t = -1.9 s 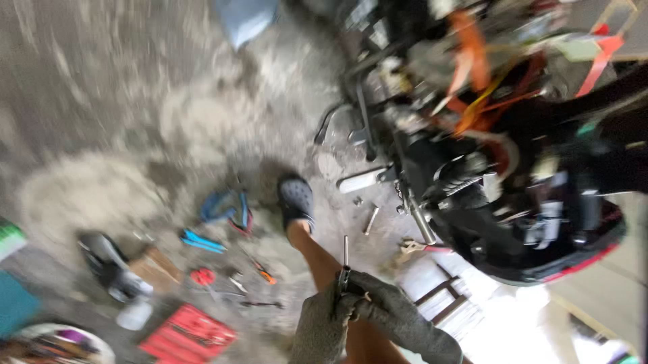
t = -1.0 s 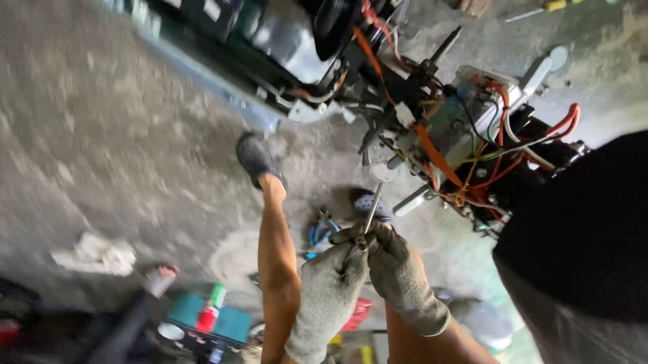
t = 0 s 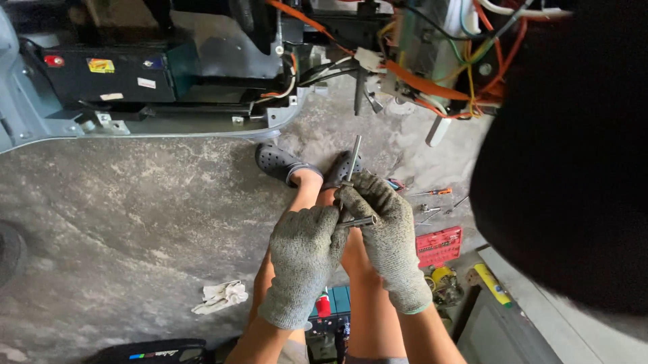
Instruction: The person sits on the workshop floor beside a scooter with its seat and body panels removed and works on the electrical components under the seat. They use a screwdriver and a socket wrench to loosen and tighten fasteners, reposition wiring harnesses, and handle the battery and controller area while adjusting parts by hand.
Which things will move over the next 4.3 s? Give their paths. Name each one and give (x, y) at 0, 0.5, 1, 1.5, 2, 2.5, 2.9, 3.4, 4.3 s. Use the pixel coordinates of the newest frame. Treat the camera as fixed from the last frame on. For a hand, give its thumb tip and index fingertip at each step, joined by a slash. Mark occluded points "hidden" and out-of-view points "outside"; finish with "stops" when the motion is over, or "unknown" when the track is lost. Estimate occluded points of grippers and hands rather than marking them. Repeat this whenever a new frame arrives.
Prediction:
T-handle socket wrench with black grip: (346, 210) (347, 193) (291, 142) (281, 111) (323, 157) (316, 135) (322, 130) (270, 122) (356, 127)
orange cable with white connector: (420, 84) (420, 84) (420, 84) (420, 84) (420, 84) (420, 84) (420, 84) (384, 120) (388, 140)
left hand: (341, 225)/(332, 227) (229, 182)/(266, 234) (189, 97)/(219, 146) (234, 42)/(255, 82) (266, 195)/(328, 152) (305, 150)/(310, 122) (324, 142)/(329, 123) (267, 131)/(264, 112) (339, 133)/(353, 119)
right hand: (348, 196)/(346, 185) (394, 182)/(380, 167) (347, 152)/(347, 141) (306, 152)/(303, 129) (285, 192)/(292, 181) (311, 186)/(336, 166) (406, 135)/(420, 109) (388, 135)/(400, 127) (417, 139)/(429, 132)

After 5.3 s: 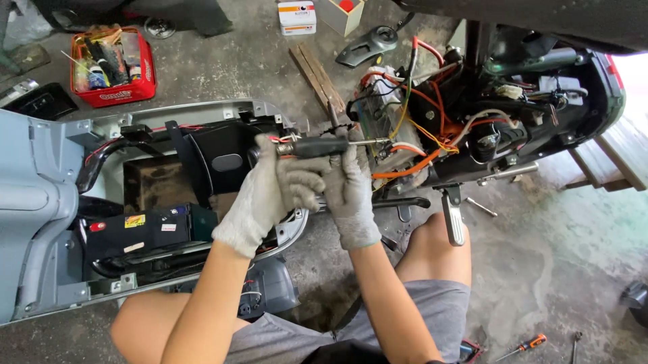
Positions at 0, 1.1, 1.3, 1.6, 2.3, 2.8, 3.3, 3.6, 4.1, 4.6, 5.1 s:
T-handle socket wrench with black grip: (319, 147) (316, 141) (316, 146) (319, 152) (313, 140) (312, 143) (317, 143) (316, 154) (310, 143) (302, 145) (290, 151)
left hand: (258, 137)/(322, 168) (286, 132)/(286, 163) (252, 121)/(267, 170) (271, 152)/(302, 120) (257, 142)/(254, 147) (291, 138)/(287, 123) (263, 147)/(290, 134) (296, 167)/(287, 138) (252, 133)/(285, 184) (381, 134)/(380, 129) (383, 139)/(379, 132)
right hand: (354, 150)/(351, 128) (365, 145)/(362, 122) (366, 143)/(353, 132) (370, 137)/(343, 128) (360, 137)/(347, 122) (365, 139)/(351, 119) (357, 134)/(352, 142) (364, 152)/(349, 145) (355, 138)/(347, 124) (348, 146)/(334, 137) (350, 152)/(340, 137)

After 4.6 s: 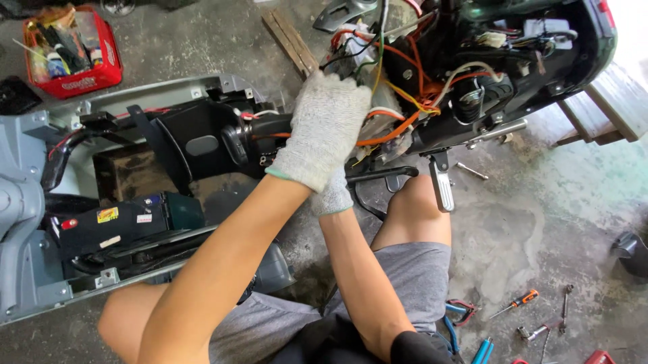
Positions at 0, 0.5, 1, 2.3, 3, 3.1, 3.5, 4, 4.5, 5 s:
T-handle socket wrench with black grip: (275, 126) (265, 133) (256, 116) (249, 84) (252, 88) (251, 94) (245, 85) (216, 161) (254, 143) (251, 115)
left hand: (355, 107)/(353, 102) (358, 112)/(353, 105) (346, 104)/(345, 96) (339, 108)/(339, 107) (336, 106)/(338, 101) (342, 108)/(341, 99) (350, 113)/(335, 108) (325, 119)/(318, 113) (345, 123)/(340, 115) (336, 118)/(336, 112)
right hand: (325, 123)/(310, 114) (330, 129)/(318, 114) (332, 115)/(319, 101) (303, 155)/(304, 135) (366, 88)/(379, 74) (364, 89)/(378, 76) (364, 91)/(379, 79) (373, 91)/(388, 71) (381, 66)/(389, 63) (382, 77)/(389, 68)

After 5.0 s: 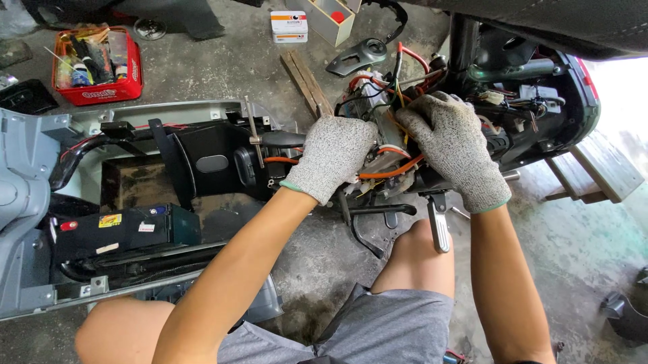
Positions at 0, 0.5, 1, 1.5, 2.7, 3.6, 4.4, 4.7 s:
T-handle socket wrench with black grip: (285, 140) (282, 142) (286, 138) (286, 159) (287, 178) (286, 182) (285, 192) (286, 189)

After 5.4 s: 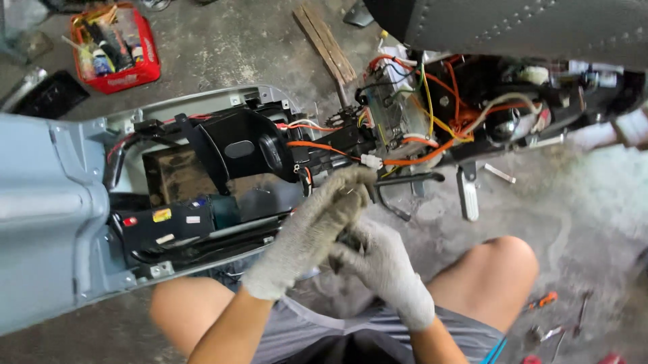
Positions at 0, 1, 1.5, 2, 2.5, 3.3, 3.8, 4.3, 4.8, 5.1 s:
T-handle socket wrench with black grip: (342, 241) (317, 158) (303, 108) (325, 92) (323, 106) (330, 100) (328, 112) (327, 106) (328, 104) (322, 104)
left hand: (350, 199)/(363, 176) (292, 163)/(292, 136) (300, 122)/(298, 99) (309, 106)/(316, 78) (291, 71)/(323, 113) (285, 86)/(293, 128) (298, 122)/(300, 102) (266, 101)/(267, 102) (306, 89)/(299, 112) (266, 82)/(268, 102)
right hand: (327, 249)/(336, 230) (345, 154)/(330, 153) (325, 102)/(313, 101) (339, 95)/(328, 84) (348, 93)/(332, 77) (378, 92)/(365, 77) (378, 91)/(350, 96) (370, 93)/(352, 90) (373, 84)/(358, 79) (367, 93)/(352, 91)

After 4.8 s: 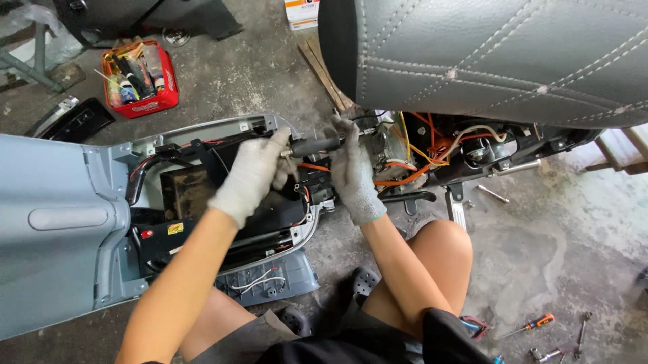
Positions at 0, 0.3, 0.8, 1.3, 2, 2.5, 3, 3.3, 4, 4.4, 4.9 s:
T-handle socket wrench with black grip: (315, 147) (312, 142) (313, 144) (306, 154) (304, 151) (293, 146) (243, 225) (245, 256) (255, 256) hidden hidden
left hand: (293, 138)/(289, 155) (257, 136)/(261, 149) (285, 149)/(286, 140) (281, 144)/(296, 152) (321, 150)/(341, 139) (304, 153)/(302, 132) (345, 145)/(346, 132) (365, 153)/(366, 142) (351, 140)/(348, 131) (342, 186)/(341, 174) (318, 201)/(318, 189)
right hand: (355, 128)/(343, 122) (352, 133)/(340, 130) (353, 124)/(339, 128) (345, 131)/(329, 132) (340, 137)/(325, 137) (337, 139)/(317, 127) (284, 194)/(266, 194) (272, 223)/(256, 224) (260, 238)/(243, 245) (398, 181)/(408, 162) (423, 217)/(428, 216)

